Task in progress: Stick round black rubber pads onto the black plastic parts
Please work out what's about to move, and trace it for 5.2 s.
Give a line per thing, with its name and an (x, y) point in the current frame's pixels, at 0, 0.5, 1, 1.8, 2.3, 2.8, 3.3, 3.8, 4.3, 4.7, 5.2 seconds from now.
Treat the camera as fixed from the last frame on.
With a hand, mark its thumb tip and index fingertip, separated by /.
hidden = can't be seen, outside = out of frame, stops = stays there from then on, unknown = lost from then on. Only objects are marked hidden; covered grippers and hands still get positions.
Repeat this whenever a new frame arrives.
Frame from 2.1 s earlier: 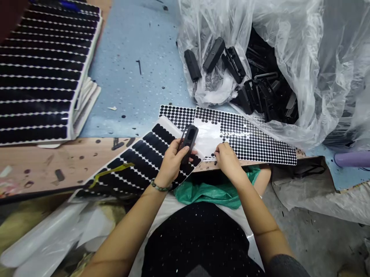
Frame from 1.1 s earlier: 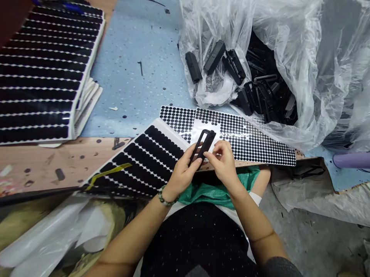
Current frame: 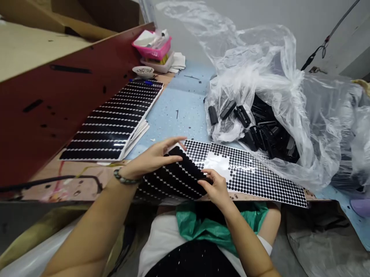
sheet of oblong black pads: (168, 178) (182, 181) (184, 184) (179, 181) (169, 183) stops
black plastic part: (213, 115) (215, 116) (201, 110) (191, 117) (215, 157) (211, 179) (221, 177) (222, 177) (224, 179) (218, 173) (216, 175)
large clear plastic bag: (266, 108) (266, 108) (266, 108) (261, 106) (257, 116) stops
left hand: (184, 156)/(185, 145) (213, 118)/(213, 119) (210, 112)/(207, 111) (197, 116)/(189, 117) (218, 147)/(216, 144) (211, 183)/(212, 175) (221, 179)/(220, 174) (224, 182)/(222, 175) (226, 181)/(223, 176) (219, 175)/(216, 171) (215, 175)/(214, 173)
right hand: (199, 181)/(199, 172) (225, 171)/(225, 169) (220, 177)/(223, 167) (221, 173)/(225, 163) (220, 171)/(225, 159) (231, 180)/(230, 176) (233, 175)/(235, 178) (230, 174)/(231, 179) (231, 174)/(233, 164) (237, 174)/(233, 174) (228, 183)/(227, 184)

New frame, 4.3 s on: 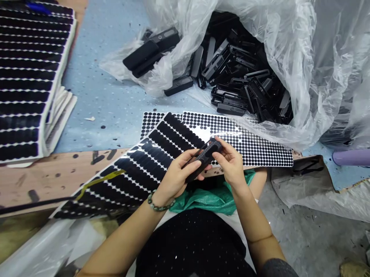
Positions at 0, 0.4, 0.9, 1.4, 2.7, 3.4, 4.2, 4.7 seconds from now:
black plastic part: (202, 158) (194, 151) (194, 153) (200, 150) (215, 158) hidden hidden hidden
black plastic part: (140, 55) (140, 55) (140, 55) (140, 55) (140, 55) (148, 59) (192, 146) (194, 149)
black plastic part: (147, 65) (147, 65) (147, 65) (147, 65) (147, 65) (152, 66) (181, 138) (182, 140)
left hand: (205, 161)/(203, 153) (196, 154)/(193, 147) (192, 154)/(193, 149) (199, 158)/(198, 149) (199, 152)/(203, 150) (153, 73)/(143, 68) (189, 145)/(190, 138) (192, 149)/(191, 138)
right hand: (211, 151)/(214, 137) (222, 146)/(217, 146) (214, 156)/(212, 157) (206, 154)/(207, 156) (216, 157)/(220, 144) (224, 161)/(221, 156) (204, 143)/(207, 144) (201, 148)/(201, 153)

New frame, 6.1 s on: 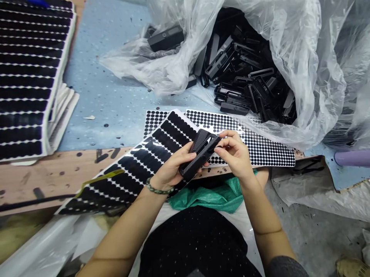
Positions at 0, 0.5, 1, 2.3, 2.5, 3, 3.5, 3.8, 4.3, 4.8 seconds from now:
black plastic part: (201, 157) (203, 159) (218, 156) (204, 172) (206, 169) hidden hidden hidden hidden hidden
black plastic part: (197, 145) (198, 146) (200, 145) (185, 152) (185, 152) (197, 157) (195, 156) (199, 156) (199, 154) (182, 149)
left hand: (199, 154)/(204, 145) (202, 156)/(205, 146) (200, 146)/(199, 134) (212, 163)/(209, 160) (214, 167)/(211, 164) (193, 162)/(196, 159) (194, 154)/(195, 152) (199, 158)/(200, 152) (199, 157)/(200, 150) (183, 149)/(184, 145)
right hand: (213, 147)/(215, 151) (212, 148)/(219, 138) (218, 143)/(220, 131) (211, 161)/(224, 137) (206, 160)/(210, 143) (219, 162)/(215, 163) (212, 158)/(215, 158) (203, 160)/(205, 162) (204, 157)/(204, 161) (203, 150)/(213, 142)

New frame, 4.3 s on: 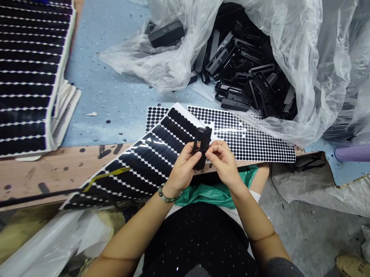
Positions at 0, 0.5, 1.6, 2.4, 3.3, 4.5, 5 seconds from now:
black plastic part: (201, 148) (184, 143) (201, 142) (208, 145) hidden hidden hidden
black plastic part: (234, 105) (234, 105) (234, 105) (234, 105) (238, 106) (205, 135) (182, 120)
left hand: (201, 151)/(202, 145) (186, 144)/(186, 140) (203, 139)/(205, 136) (212, 149)/(213, 142) (229, 109)/(236, 103) (211, 146)/(206, 134) (190, 135)/(186, 124)
right hand: (206, 152)/(207, 155) (205, 145)/(215, 137) (216, 138)/(219, 141) (217, 140)/(218, 142) (235, 164)/(230, 156) (210, 139)/(211, 141) (203, 142)/(211, 129)

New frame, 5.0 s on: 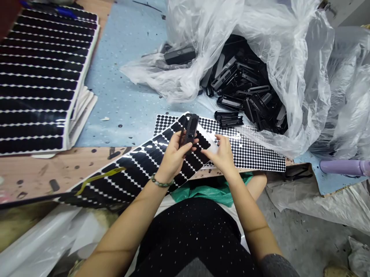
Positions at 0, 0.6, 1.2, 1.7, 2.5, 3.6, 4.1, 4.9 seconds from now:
black plastic part: (189, 131) (202, 135) (211, 145) (211, 150) (210, 150) (217, 161) (228, 176) hidden
black plastic part: (231, 122) (231, 122) (231, 122) (231, 122) (231, 122) (231, 122) (230, 121) (203, 140)
left hand: (195, 144)/(190, 134) (205, 140)/(203, 135) (211, 153)/(212, 144) (210, 159)/(212, 149) (215, 154)/(214, 149) (222, 156)/(219, 152) (231, 127)/(233, 125) (205, 131)/(208, 129)
right hand: (204, 149)/(211, 138) (213, 146)/(213, 147) (218, 140)/(219, 144) (220, 143)/(218, 145) (221, 150)/(214, 147) (229, 147)/(221, 142) (230, 163)/(225, 160) (218, 150)/(221, 150)

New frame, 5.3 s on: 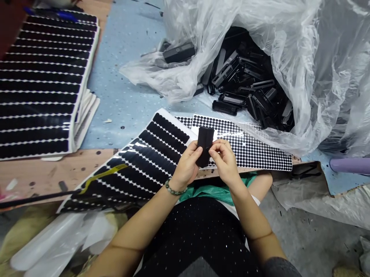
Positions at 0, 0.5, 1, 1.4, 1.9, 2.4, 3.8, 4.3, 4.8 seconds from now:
sheet of oblong black pads: (134, 166) (127, 171) (134, 163) (135, 163) (136, 168) stops
black plastic part: (205, 147) (149, 140) (117, 143) (189, 136) (193, 134) (193, 142) (219, 184) hidden hidden
black plastic part: (225, 108) (225, 108) (225, 108) (225, 108) (225, 108) (225, 108) (225, 108) (220, 96) (201, 144)
left hand: (204, 146)/(206, 143) (146, 140)/(151, 136) (110, 140)/(118, 139) (188, 132)/(190, 133) (192, 131)/(194, 129) (201, 148)/(191, 135) (223, 125)/(227, 121) (222, 106)/(219, 104) (202, 145)/(203, 142)
right hand: (209, 150)/(208, 153) (175, 146)/(185, 132) (176, 137)/(175, 128) (204, 140)/(209, 132) (208, 141)/(209, 143) (214, 141)/(217, 146) (219, 187)/(215, 176) (224, 150)/(221, 151) (218, 149)/(220, 150)

